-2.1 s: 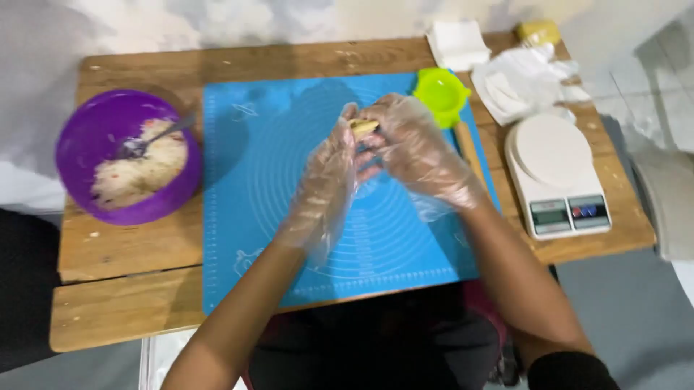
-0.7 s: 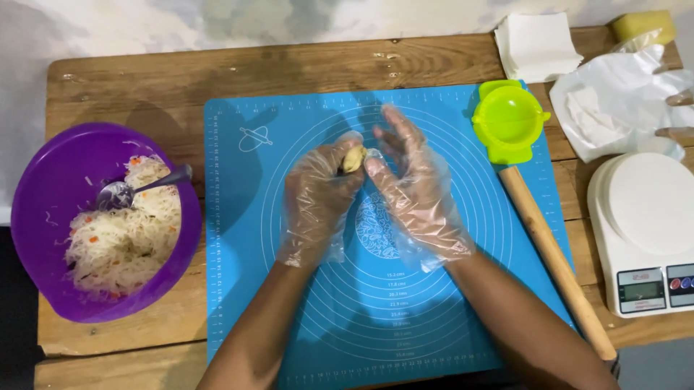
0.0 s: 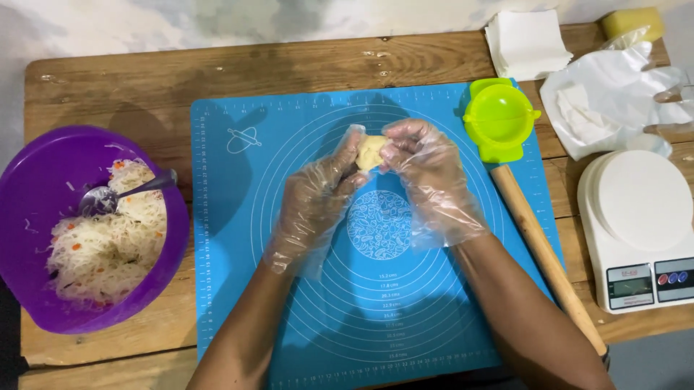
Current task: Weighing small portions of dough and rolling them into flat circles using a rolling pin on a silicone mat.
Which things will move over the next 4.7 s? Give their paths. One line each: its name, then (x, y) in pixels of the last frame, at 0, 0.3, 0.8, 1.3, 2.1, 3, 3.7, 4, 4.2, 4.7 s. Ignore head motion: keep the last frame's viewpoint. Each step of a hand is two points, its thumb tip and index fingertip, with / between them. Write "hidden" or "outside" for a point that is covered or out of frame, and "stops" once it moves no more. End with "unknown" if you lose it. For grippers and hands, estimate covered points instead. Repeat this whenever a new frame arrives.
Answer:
small pale yellow dough piece: (371, 152) (361, 155) (358, 156) (360, 156) (364, 158) (362, 160) (369, 150) (361, 159) (363, 161) (354, 150)
left hand: (367, 177)/(351, 136) (359, 167)/(351, 141) (361, 164)/(344, 151) (361, 164)/(350, 148) (357, 160)/(346, 150) (368, 171)/(357, 146) (367, 171)/(359, 166) (372, 168)/(348, 129) (372, 172)/(356, 147) (366, 166)/(349, 137)
right hand: (381, 149)/(390, 129) (370, 160)/(381, 144) (359, 164)/(369, 147) (372, 150)/(370, 141) (378, 145)/(386, 127) (374, 150)/(372, 139) (365, 150)/(377, 148) (371, 153)/(370, 140) (377, 152)/(379, 142) (363, 161)/(365, 143)

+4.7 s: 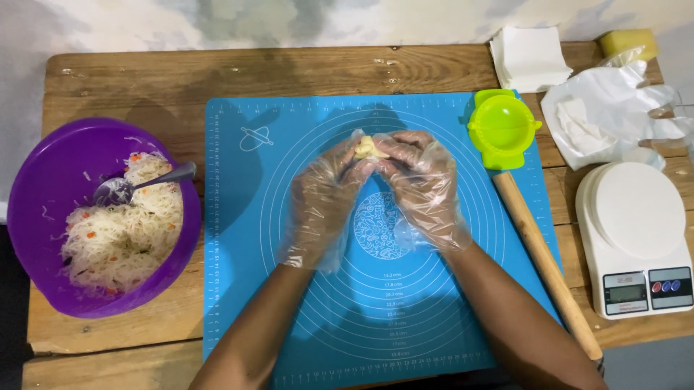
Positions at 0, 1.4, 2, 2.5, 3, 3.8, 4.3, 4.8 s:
small pale yellow dough piece: (369, 148) (370, 155) (378, 158) (370, 152) (383, 159) (380, 160) (380, 170) (372, 164)
left hand: (380, 163)/(365, 136) (376, 165)/(362, 150) (391, 170)/(375, 140) (382, 166)/(364, 140) (386, 173)/(373, 134) (386, 172)/(365, 139) (386, 180)/(369, 144) (381, 178)/(364, 147)
right hand: (377, 159)/(379, 142) (382, 166)/(381, 146) (388, 149)/(402, 131) (385, 161)/(389, 142) (396, 151)/(397, 138) (394, 153)/(403, 139) (389, 151)/(393, 158) (381, 169)/(374, 171)

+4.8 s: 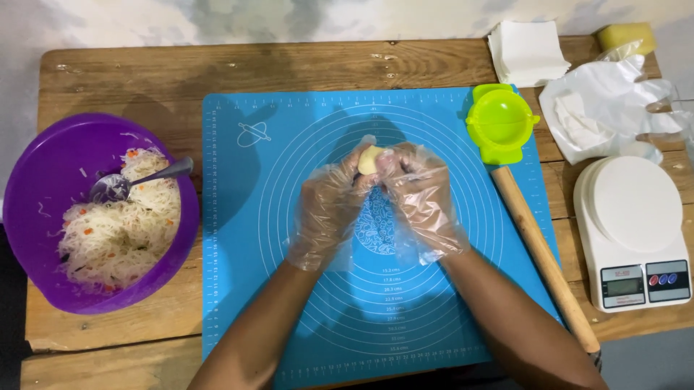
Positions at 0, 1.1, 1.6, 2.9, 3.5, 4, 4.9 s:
left hand: (378, 174)/(362, 143) (367, 165)/(361, 122) (383, 188)/(373, 155) (379, 167)/(372, 147) (391, 170)/(362, 112) (376, 176)/(363, 142) (377, 172)/(359, 123)
right hand: (379, 165)/(372, 167) (381, 150)/(382, 138) (382, 156)/(384, 159) (390, 147)/(387, 145) (391, 145)/(389, 138) (393, 147)/(393, 147) (386, 159)/(386, 151)

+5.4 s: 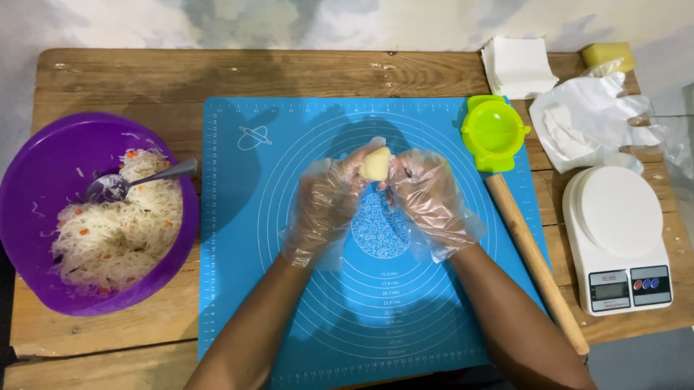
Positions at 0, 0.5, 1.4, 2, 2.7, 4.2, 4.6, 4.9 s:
small pale yellow dough piece: (375, 164) (368, 159) (373, 158) (364, 159) (344, 156) (374, 172) (366, 170) (366, 163)
left hand: (371, 174)/(371, 144) (373, 163)/(364, 157) (368, 162)/(371, 157) (381, 175)/(366, 131) (356, 158)/(352, 136) (386, 189)/(371, 140) (392, 177)/(378, 157) (383, 171)/(368, 160)
right hand: (378, 164)/(382, 192) (370, 167)/(375, 147) (353, 176)/(368, 146) (370, 173)/(374, 154) (388, 150)/(393, 135) (381, 153)/(378, 149) (377, 159)/(375, 149) (379, 160)/(381, 136)

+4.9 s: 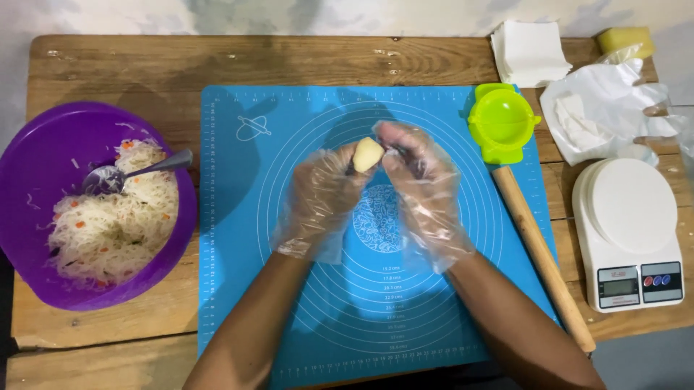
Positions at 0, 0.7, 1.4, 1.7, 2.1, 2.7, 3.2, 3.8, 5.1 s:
small pale yellow dough piece: (367, 155) (378, 151) (364, 148) (368, 149) (371, 148) (356, 149) (378, 143) (372, 152) (369, 153)
left hand: (384, 163)/(369, 152) (386, 165)/(380, 157) (375, 167)/(361, 131) (378, 169)/(366, 126) (382, 162)/(366, 117) (355, 154)/(351, 129) (370, 156)/(370, 121) (365, 149)/(369, 147) (379, 169)/(359, 132)
right hand: (379, 153)/(383, 127) (378, 167)/(384, 133) (394, 152)/(392, 128) (384, 159)/(377, 151) (371, 168)/(378, 157) (386, 146)/(383, 126) (368, 160)/(397, 126) (367, 179)/(383, 140) (383, 160)/(389, 150)

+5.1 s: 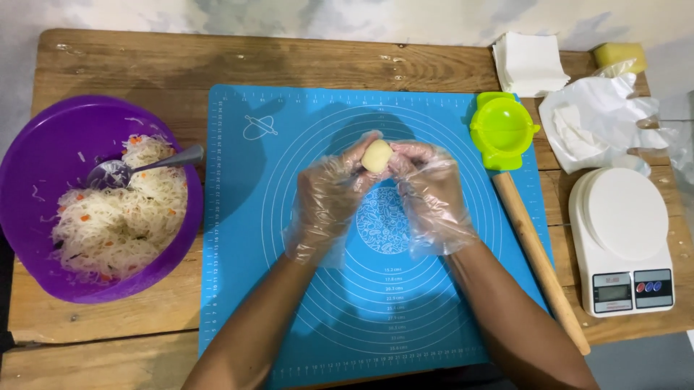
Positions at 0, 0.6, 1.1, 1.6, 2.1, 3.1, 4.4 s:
left hand: (386, 173)/(367, 135) (368, 166)/(367, 131) (385, 164)/(377, 133) (366, 151)/(370, 131) (382, 156)/(373, 133) (371, 150)/(371, 131) (375, 164)/(358, 124)
right hand: (389, 164)/(396, 154) (374, 159)/(374, 155) (396, 135)/(383, 153) (398, 141)/(389, 148) (389, 152)/(380, 147) (379, 151)/(381, 148) (395, 148)/(386, 142)

